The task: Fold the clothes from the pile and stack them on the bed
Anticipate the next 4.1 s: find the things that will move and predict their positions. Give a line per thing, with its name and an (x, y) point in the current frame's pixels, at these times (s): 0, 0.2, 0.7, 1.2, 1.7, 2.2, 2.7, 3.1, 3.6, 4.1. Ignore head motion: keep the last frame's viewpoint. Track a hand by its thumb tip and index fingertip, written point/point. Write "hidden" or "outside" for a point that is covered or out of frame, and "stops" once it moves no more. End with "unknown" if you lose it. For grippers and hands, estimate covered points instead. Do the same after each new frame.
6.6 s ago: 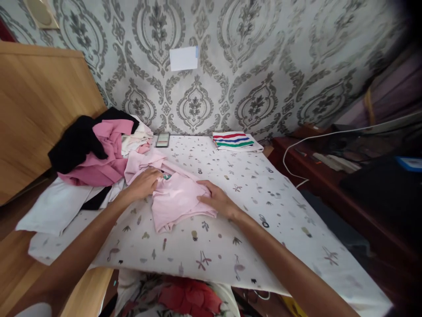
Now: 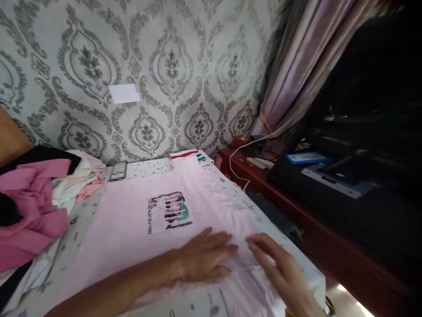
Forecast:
light pink printed T-shirt: (165, 225) (168, 233) (171, 221) (171, 220) (168, 222) (168, 224) (169, 230) (166, 234) (167, 232) (172, 237)
left hand: (233, 276)/(238, 247) (189, 216)/(190, 203) (131, 187)/(132, 182) (130, 186)/(129, 181) (119, 182)/(119, 185) (107, 197)/(110, 198) (101, 199)/(106, 197) (103, 201)/(105, 201) (101, 200)/(101, 199) unknown
right hand: (250, 246)/(245, 245) (187, 207)/(182, 198) (197, 173)/(194, 170) (193, 159)/(194, 155) (193, 156)/(194, 153) (209, 182)/(208, 174) (216, 187)/(218, 189) (215, 198)/(209, 192) (212, 194)/(212, 199) (212, 176)/(212, 176)

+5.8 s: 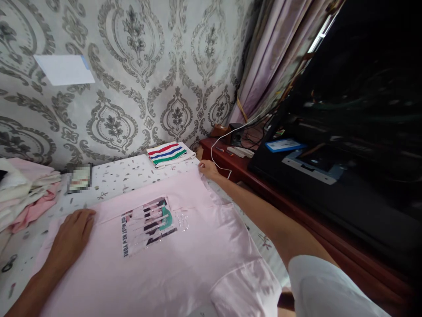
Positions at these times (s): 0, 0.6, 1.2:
left hand: (91, 218)/(95, 216) (90, 218)/(95, 215) (84, 224)/(70, 213)
right hand: (201, 167)/(197, 165) (188, 186)/(188, 180) (180, 182)/(182, 175)

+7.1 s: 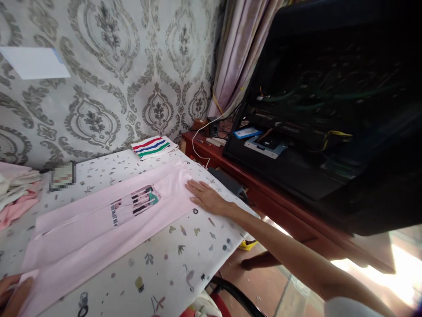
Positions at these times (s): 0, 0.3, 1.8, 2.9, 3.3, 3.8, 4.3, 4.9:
light pink printed T-shirt: (125, 213) (125, 216) (132, 213) (141, 208) (145, 205) (136, 210) (134, 209) (146, 203)
right hand: (190, 195)/(183, 184) (185, 188)/(180, 180) (154, 188)/(148, 183) (101, 208)/(104, 195) (92, 214)/(96, 204) outside (45, 285)/(42, 281) (100, 251)/(109, 242)

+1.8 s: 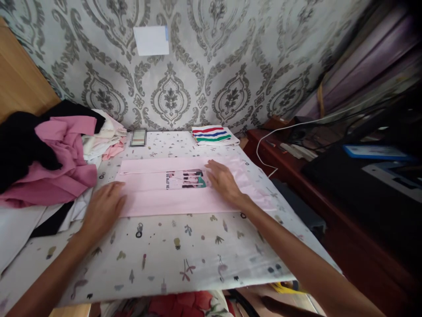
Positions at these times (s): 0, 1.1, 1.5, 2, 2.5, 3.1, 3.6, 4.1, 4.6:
light pink printed T-shirt: (185, 187) (189, 185) (193, 185) (187, 185) (187, 184) (198, 184) stops
left hand: (127, 195)/(128, 185) (144, 172)/(141, 163) (129, 164)/(131, 158) (126, 164)/(124, 163) (137, 153)/(136, 150) (166, 156)/(165, 155) (167, 163)/(170, 163) (165, 160)/(171, 158) (165, 157)/(168, 158)
right hand: (208, 174)/(203, 167) (161, 172)/(164, 163) (155, 173)/(158, 167) (103, 217)/(105, 210) (127, 205)/(127, 201) (161, 203)/(167, 200) (169, 208)/(168, 203) (167, 210)/(166, 203) (169, 211)/(166, 204)

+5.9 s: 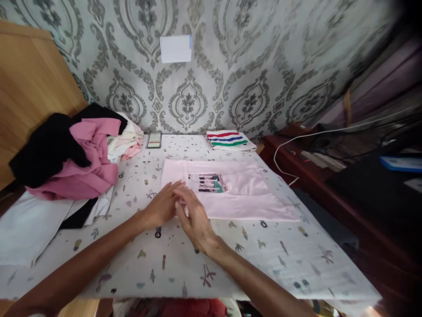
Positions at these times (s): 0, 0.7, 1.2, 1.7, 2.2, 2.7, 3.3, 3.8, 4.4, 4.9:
light pink printed T-shirt: (221, 188) (217, 188) (217, 189) (220, 189) (216, 190) (215, 190) (219, 189) (230, 189) stops
left hand: (184, 204)/(190, 192) (196, 220)/(198, 198) (195, 224)/(200, 201) (191, 216)/(197, 208) (181, 160)/(184, 160) (181, 163)/(183, 162) (189, 157)/(188, 154) (210, 158)/(210, 157) (210, 165)/(214, 158) (208, 215)/(209, 197)
right hand: (177, 202)/(171, 190) (172, 172)/(180, 162) (173, 171)/(179, 162) (182, 169)/(181, 162) (190, 203)/(193, 207) (189, 207)/(188, 208) (204, 206)/(203, 205) (232, 209)/(231, 209) (234, 207)/(229, 207) (197, 170)/(197, 165)

